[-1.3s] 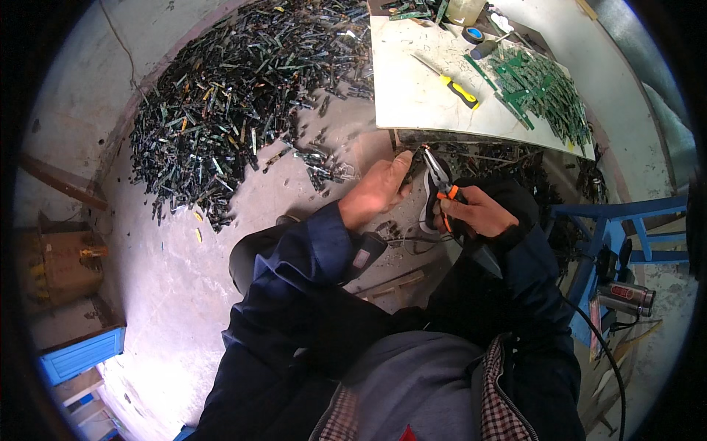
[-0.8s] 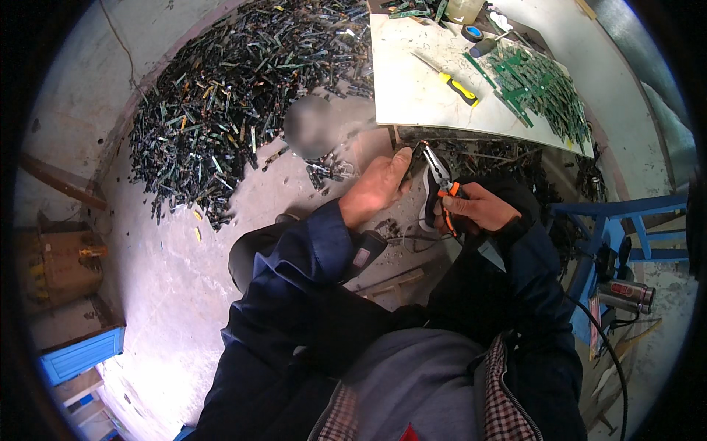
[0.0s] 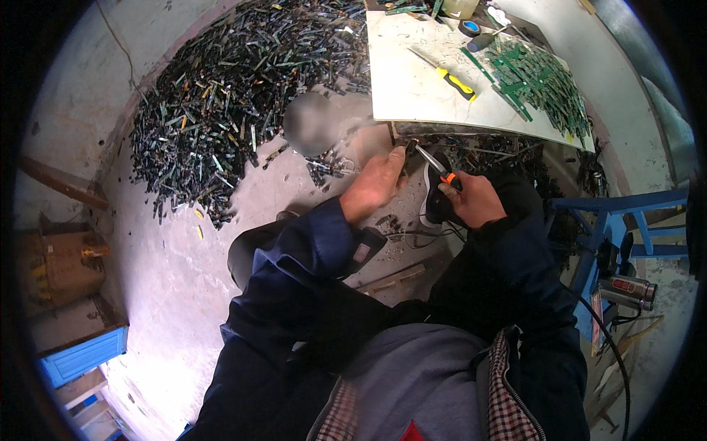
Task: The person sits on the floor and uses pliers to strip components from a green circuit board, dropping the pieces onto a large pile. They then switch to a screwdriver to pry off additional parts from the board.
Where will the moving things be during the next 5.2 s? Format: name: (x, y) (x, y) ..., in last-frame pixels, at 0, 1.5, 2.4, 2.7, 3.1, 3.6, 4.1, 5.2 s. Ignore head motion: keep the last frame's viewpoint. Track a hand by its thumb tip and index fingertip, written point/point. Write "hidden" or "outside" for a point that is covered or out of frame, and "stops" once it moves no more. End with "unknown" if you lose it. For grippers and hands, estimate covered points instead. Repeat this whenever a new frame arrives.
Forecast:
orange and black needle-nose pliers: (447, 178) (439, 181) (435, 171) stops
green circuit board strip: (408, 158) (406, 152) (405, 145) (404, 144) (409, 144) stops
left hand: (403, 144)/(399, 186) (399, 137)/(400, 183) (401, 131)/(402, 175) (401, 133)/(404, 171) (402, 132)/(409, 166) (404, 134)/(410, 165) (404, 137)/(407, 168) (407, 132)/(414, 165)
right hand: (445, 189)/(455, 183) (437, 188)/(432, 206) (430, 179)/(431, 196) (423, 183)/(432, 192) (426, 183)/(433, 193) (437, 184)/(428, 193) (435, 188)/(425, 195) (428, 179)/(439, 194)

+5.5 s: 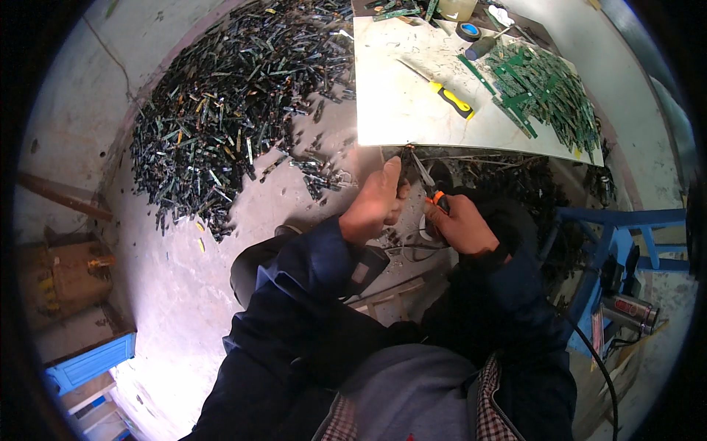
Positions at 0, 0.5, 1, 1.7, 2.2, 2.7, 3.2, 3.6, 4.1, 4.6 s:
orange and black needle-nose pliers: (434, 195) (431, 198) (433, 196) (440, 191) (432, 197) (433, 197) (434, 197) (442, 194) (438, 199) (455, 186)
left hand: (396, 156)/(405, 190) (399, 160)/(410, 184) (398, 154)/(408, 195) (400, 156)/(406, 192) (399, 156)/(405, 192) (399, 152)/(407, 192) (399, 153)/(407, 192) (407, 166)/(407, 179) (402, 157)/(409, 190) (401, 153)/(408, 199)
right hand: (424, 209)/(436, 225) (424, 206)/(422, 229) (426, 203)/(427, 228) (431, 201)/(449, 212) (424, 206)/(426, 230) (428, 202)/(422, 223) (428, 201)/(423, 222) (427, 202)/(433, 219) (435, 199)/(426, 223) (450, 201)/(461, 182)

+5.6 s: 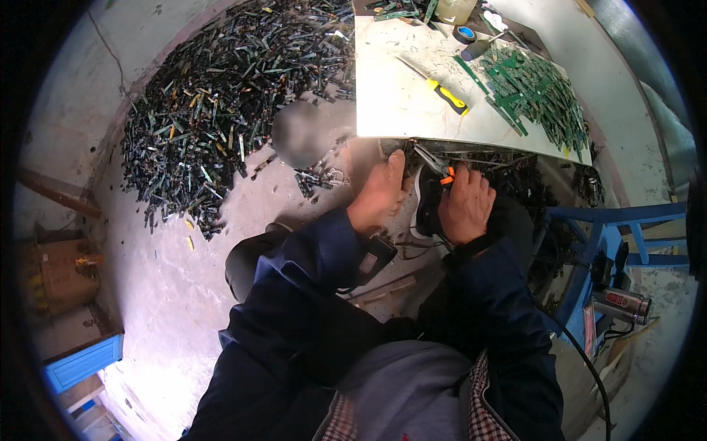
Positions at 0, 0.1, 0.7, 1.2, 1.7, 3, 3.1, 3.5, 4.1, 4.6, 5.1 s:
orange and black needle-nose pliers: (447, 176) (445, 177) (424, 190) (427, 188) (437, 186) (435, 191) (435, 190) (436, 188) (438, 188) (442, 185) (437, 190)
right hand: (452, 188)/(460, 170) (447, 192)/(453, 176) (426, 198)/(418, 210) (428, 193)/(419, 209) (438, 192)/(432, 207) (426, 202)/(429, 215) (428, 203)/(428, 215) (433, 193)/(427, 210) (437, 192)/(432, 211) (430, 193)/(442, 198) (432, 197)/(430, 217)

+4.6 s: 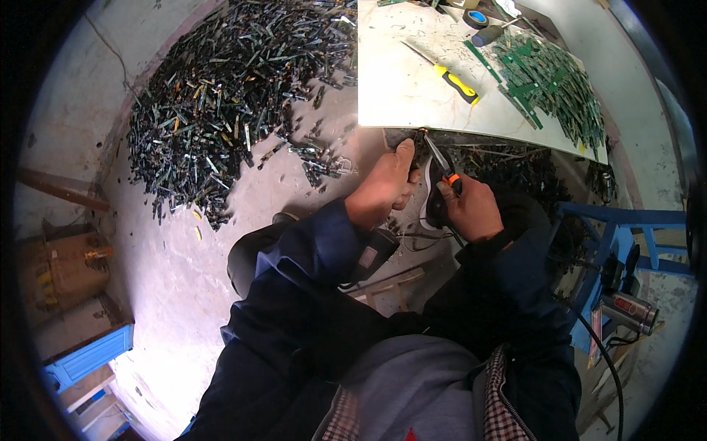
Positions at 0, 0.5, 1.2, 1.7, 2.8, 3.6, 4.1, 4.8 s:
right hand: (439, 186)/(452, 191) (440, 192)/(438, 212) (442, 189)/(440, 210) (439, 190)/(452, 195) (442, 190)/(439, 209) (440, 189)/(451, 194) (436, 195)/(434, 208) (441, 185)/(432, 208)

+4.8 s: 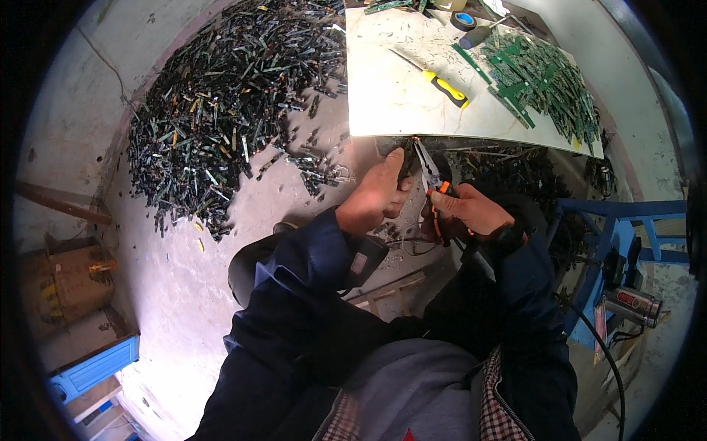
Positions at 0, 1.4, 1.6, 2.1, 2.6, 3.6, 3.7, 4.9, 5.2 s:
orange and black needle-nose pliers: (437, 187) (440, 185) (439, 184) (439, 183) (443, 187) (447, 192) (449, 190) (434, 220) (437, 234)
green circuit board strip: (408, 161) (409, 161) (408, 161) (409, 160) (412, 160) (405, 162) (405, 161) (400, 250) (400, 261)
left hand: (401, 151)/(403, 184) (402, 149)/(404, 184) (403, 150)/(404, 185) (405, 149)/(406, 184) (403, 151)/(404, 185) (401, 152)/(402, 184) (400, 152)/(401, 184) (392, 237)/(403, 273) (381, 256)/(398, 291)
right hand: (435, 190)/(428, 213) (431, 207)/(433, 210) (431, 206)/(431, 207) (432, 200)/(433, 208) (439, 195)/(437, 213) (440, 196)/(442, 204) (442, 194)/(439, 206) (412, 219)/(409, 213) (418, 222)/(409, 214)

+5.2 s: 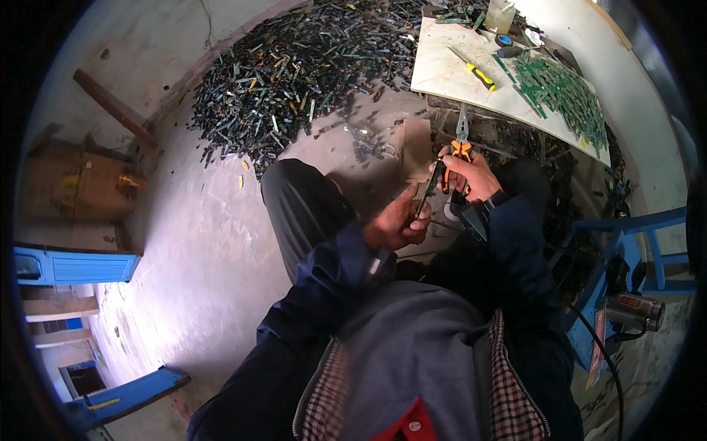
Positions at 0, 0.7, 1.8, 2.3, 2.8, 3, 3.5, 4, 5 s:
orange and black needle-nose pliers: (461, 147) (474, 154) (499, 80) (493, 77) (490, 70) stops
green circuit board strip: (428, 189) (441, 201) (438, 101) (434, 95) (431, 95) (432, 95) (423, 91) (426, 86) (458, 100)
yellow and black screwdriver: (472, 67) (472, 67) (472, 67) (472, 67) (470, 60) (482, 52) (448, 91) (446, 98) (490, 73)
left hand: (413, 184)/(421, 215) (433, 187)/(443, 222) (430, 90)/(438, 115) (428, 85)/(435, 109) (424, 85)/(431, 107) (424, 85)/(432, 109) (411, 84)/(433, 102) (416, 76)/(438, 103) (438, 93)/(442, 110)
right hand: (448, 157)/(442, 154) (461, 168)/(452, 161) (497, 91)/(510, 81) (497, 88)/(509, 80) (483, 79)/(492, 71) (489, 75)/(486, 74) (433, 100)/(434, 115) (429, 104)/(429, 114) (481, 92)/(482, 99)

